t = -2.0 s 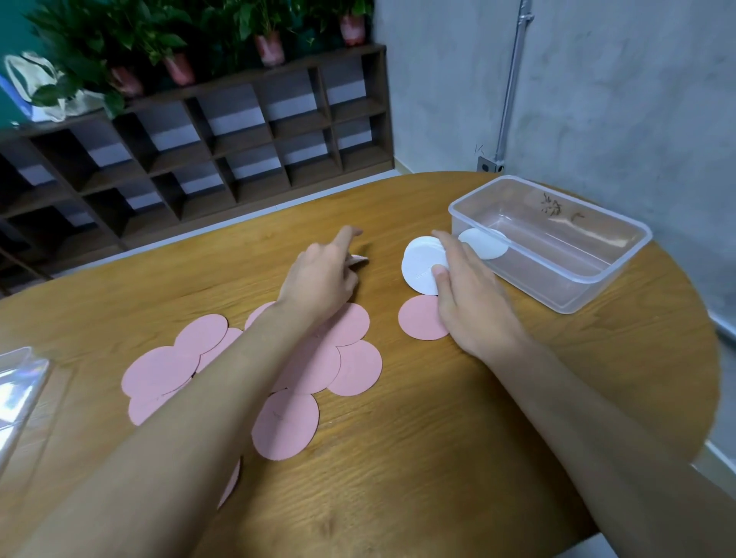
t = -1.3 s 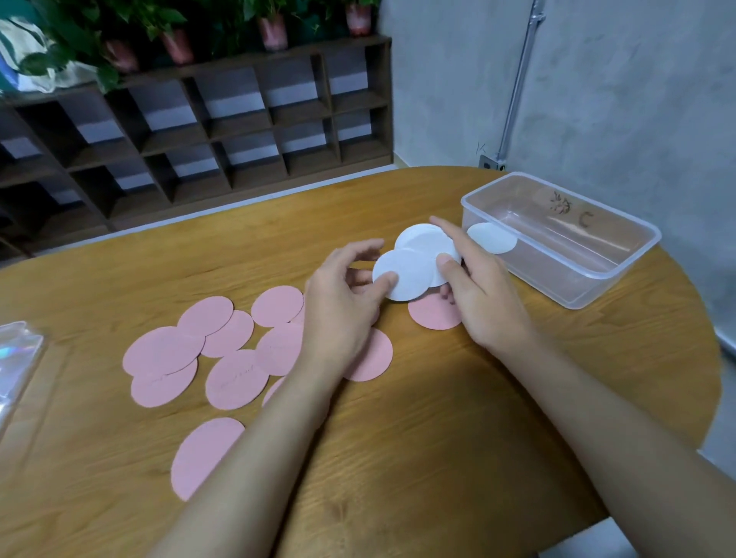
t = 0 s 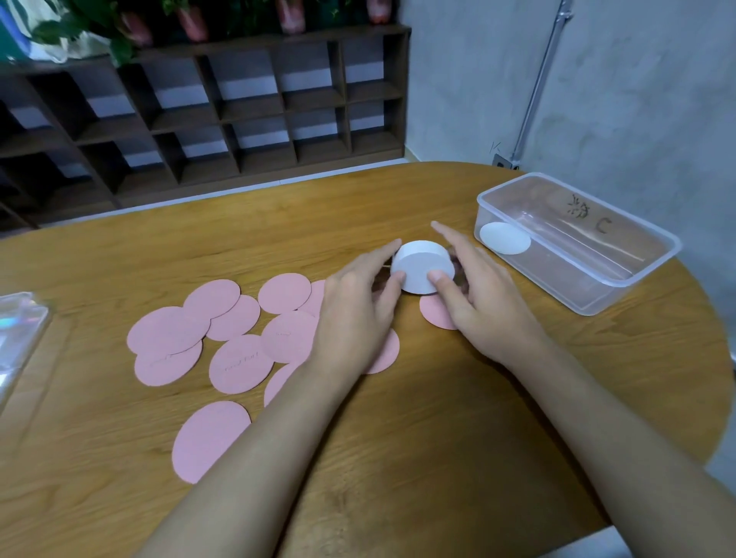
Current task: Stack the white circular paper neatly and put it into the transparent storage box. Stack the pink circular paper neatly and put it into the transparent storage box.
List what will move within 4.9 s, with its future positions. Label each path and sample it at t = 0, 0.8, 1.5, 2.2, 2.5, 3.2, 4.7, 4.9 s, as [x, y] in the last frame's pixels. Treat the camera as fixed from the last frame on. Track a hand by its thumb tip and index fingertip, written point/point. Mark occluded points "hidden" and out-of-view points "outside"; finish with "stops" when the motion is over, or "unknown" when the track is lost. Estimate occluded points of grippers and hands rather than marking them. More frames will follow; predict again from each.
stack of white paper circles: [422, 265] [213, 382] outside outside outside outside outside outside
left hand: [398, 271]/[396, 238] [193, 373]/[175, 320] outside outside outside outside [169, 332]/[174, 326] [146, 313]/[160, 312]
right hand: [436, 270]/[436, 220] [261, 369]/[250, 321] outside outside outside outside [209, 337]/[186, 292] [199, 336]/[183, 289]

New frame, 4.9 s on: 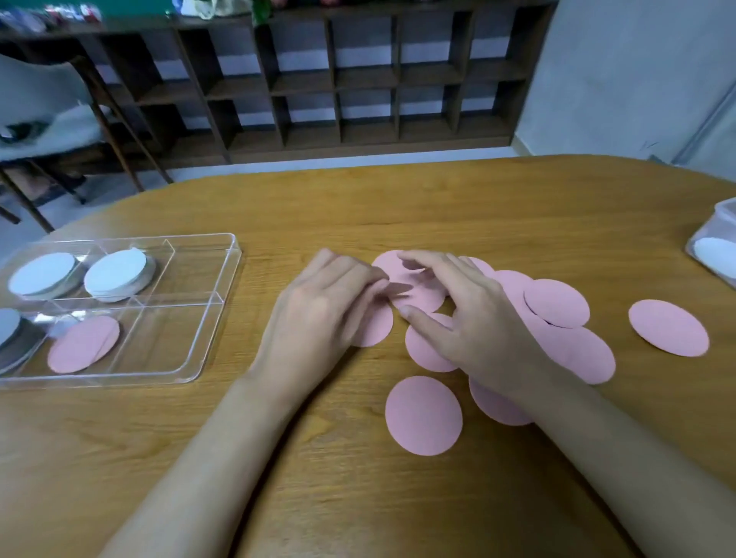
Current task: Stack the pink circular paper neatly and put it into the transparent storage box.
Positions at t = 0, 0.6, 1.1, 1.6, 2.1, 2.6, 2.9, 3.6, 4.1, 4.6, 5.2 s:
pink paper circle stack: [398, 267] [436, 276] [443, 268] [441, 272] [444, 259] [425, 284] [435, 276] [427, 283] [406, 286] [427, 278] [427, 279]
pink paper circle: [432, 343] [432, 343] [437, 337] [432, 325] [419, 301] [421, 294] [434, 287] hidden hidden hidden hidden
pink paper circle: [423, 415] [423, 415] [415, 398] [400, 380] [398, 381] [398, 381] [400, 382] [394, 350] [403, 301] hidden hidden
pink paper circle: [369, 323] [369, 323] [369, 323] [369, 323] [369, 323] [369, 323] [369, 323] [369, 323] [369, 323] [366, 320] [356, 332]
pink paper circle: [385, 286] [401, 275] stops
left hand: [374, 277]/[377, 277] [419, 332]/[399, 277] [431, 360]/[433, 323] [420, 342]/[427, 313] [390, 303]/[390, 294] [394, 297]/[378, 278] [423, 378]/[420, 340] [401, 334]/[396, 321] [387, 294]/[371, 287] [391, 316]/[371, 279] [371, 304]/[375, 287]
right hand: [406, 308]/[401, 258] [451, 276]/[441, 266] [457, 269]/[449, 263] [455, 273]/[446, 269] [471, 257]/[453, 257] [441, 279]/[425, 275] [454, 270]/[438, 265] [453, 274]/[430, 273] [444, 272]/[410, 271] [453, 274]/[432, 266] [453, 275]/[430, 267]

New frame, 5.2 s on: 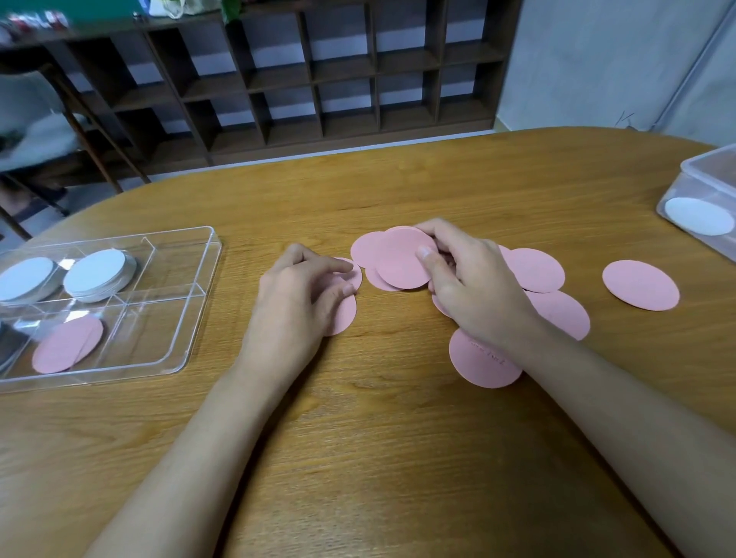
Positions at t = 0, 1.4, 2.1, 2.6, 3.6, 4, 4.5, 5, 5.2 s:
pink paper circle stack: [406, 257] [380, 274] [412, 257] [407, 261] [384, 270] [432, 243] [481, 241] [469, 242] [462, 245]
pink paper circle: [336, 311] [378, 280] hidden hidden hidden hidden hidden hidden hidden
pink paper circle: [342, 275] hidden [341, 281] [342, 297] [378, 269] hidden hidden hidden hidden
pink paper circle: [369, 250] [369, 250] [369, 250] [369, 250] [369, 250] [369, 250] [409, 261] [394, 252] [400, 262]
left hand: [349, 283]/[353, 266] [359, 266]/[356, 257] [358, 289]/[352, 264] [340, 280]/[347, 261] [371, 267]/[365, 242] [396, 286]/[375, 236] [416, 276]/[401, 240] [390, 240]/[387, 253] [375, 223]/[371, 238]
right hand: [427, 248]/[405, 242] [405, 261]/[388, 226] [437, 244]/[418, 219] [431, 250]/[411, 227] [409, 262]/[387, 231] [456, 241]/[435, 212] [511, 240]/[486, 210] [497, 239]/[472, 210] [491, 243]/[468, 212]

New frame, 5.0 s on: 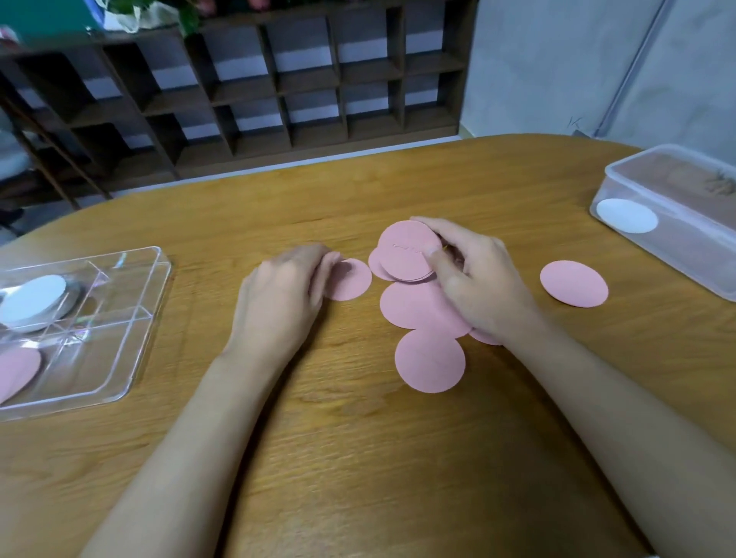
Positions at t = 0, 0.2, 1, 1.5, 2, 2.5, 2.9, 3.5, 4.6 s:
pink paper circle stack: [409, 251] [404, 254] [391, 261] [395, 260] [415, 247] [416, 247] [398, 258] [402, 257] [426, 243]
pink paper circle: [325, 267] [330, 276] [375, 255] [390, 261] hidden hidden hidden hidden hidden
pink paper circle: [347, 280] [347, 280] [347, 280] [350, 281] [353, 283] [339, 284] [383, 272] [402, 259] hidden
left hand: [331, 252]/[332, 266] [314, 237]/[314, 251] [363, 258]/[351, 232] [375, 272]/[364, 241] [352, 284]/[346, 274] [336, 258]/[342, 253] [361, 265]/[351, 263] [383, 272]/[369, 259] [405, 299]/[397, 301]
right hand: [435, 247]/[411, 220] [430, 251]/[408, 222] [423, 247]/[391, 221] [418, 254]/[403, 219] [439, 244]/[418, 214] [441, 241]/[426, 207] [429, 252]/[402, 216] [427, 248]/[410, 214] [449, 236]/[431, 207]

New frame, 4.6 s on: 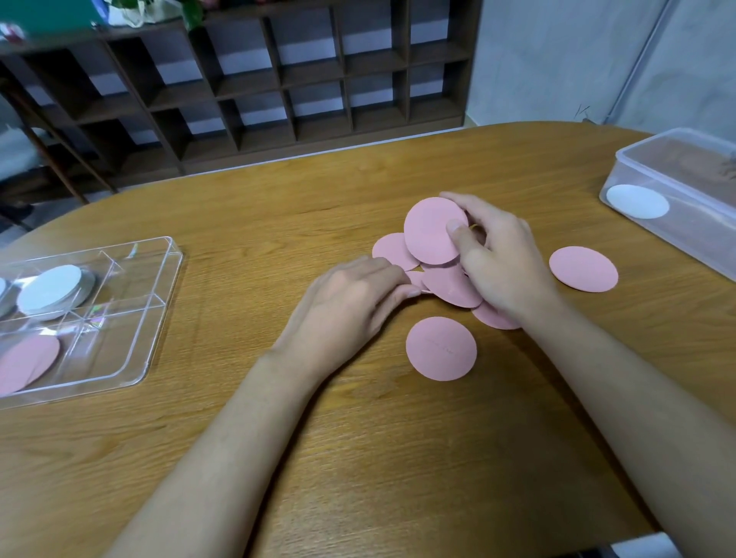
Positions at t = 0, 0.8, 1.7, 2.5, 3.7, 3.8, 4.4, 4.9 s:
pink paper circle stack: [436, 230] [413, 242] [436, 220] [434, 224] [398, 249] [396, 252] [427, 228] [423, 233]
pink paper circle: [412, 282] [396, 261] [436, 220] hidden hidden hidden hidden hidden
pink paper circle: [453, 284] [453, 284] [453, 284] [444, 298] [403, 255] [398, 254] hidden hidden
pink paper circle: [440, 349] [440, 349] [440, 349] [440, 349] [440, 349] [440, 349] [414, 335] [406, 326]
left hand: [416, 284]/[407, 288] [367, 240]/[376, 256] [407, 264]/[389, 238] [458, 326]/[435, 300] [387, 247]/[378, 235] [385, 246]/[375, 241] [429, 337]/[428, 296] [413, 308]/[406, 296]
right hand: [459, 222]/[441, 194] [436, 236]/[416, 200] [458, 221]/[449, 179] [456, 221]/[447, 181] [430, 232]/[402, 208] [416, 244]/[398, 212] [450, 227]/[441, 188] [447, 230]/[434, 191]

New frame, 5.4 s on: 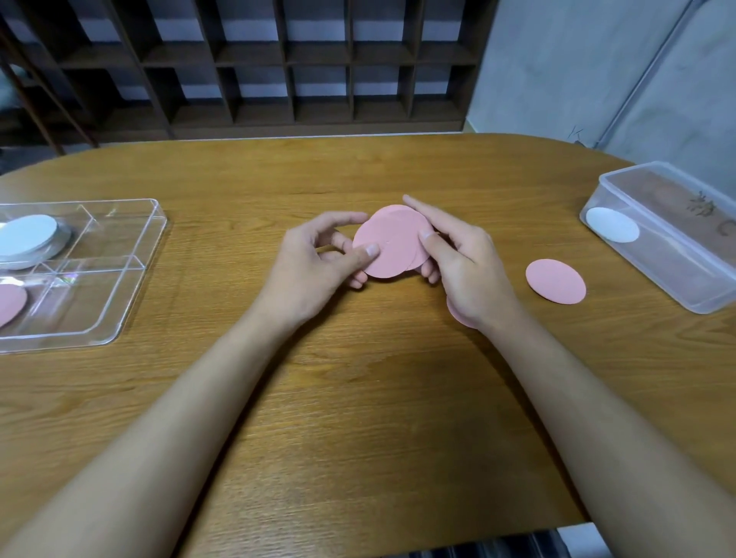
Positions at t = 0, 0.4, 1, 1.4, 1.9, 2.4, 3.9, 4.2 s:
pink paper circle stack: [401, 237] [386, 241] [437, 211] [435, 215] [423, 221] [403, 237] [455, 210] [493, 227]
pink paper circle: [385, 243] [386, 243] [388, 243] [375, 267] [379, 256] [388, 250] [456, 207] hidden
pink paper circle: [465, 311] [465, 311] [465, 311] [465, 311] [465, 311] hidden [487, 305] [492, 305]
left hand: [371, 251]/[367, 223] [377, 251]/[368, 247] [394, 278]/[382, 229] [390, 282]/[386, 245] [368, 236]/[369, 239] [373, 235]/[376, 216] [464, 322]/[451, 286] [502, 334]/[483, 289]
right hand: [427, 231]/[406, 197] [410, 237]/[398, 203] [459, 215]/[449, 184] [457, 220]/[444, 191] [444, 223]/[431, 196] [424, 233]/[403, 198] [470, 219]/[465, 173] [510, 234]/[506, 189]

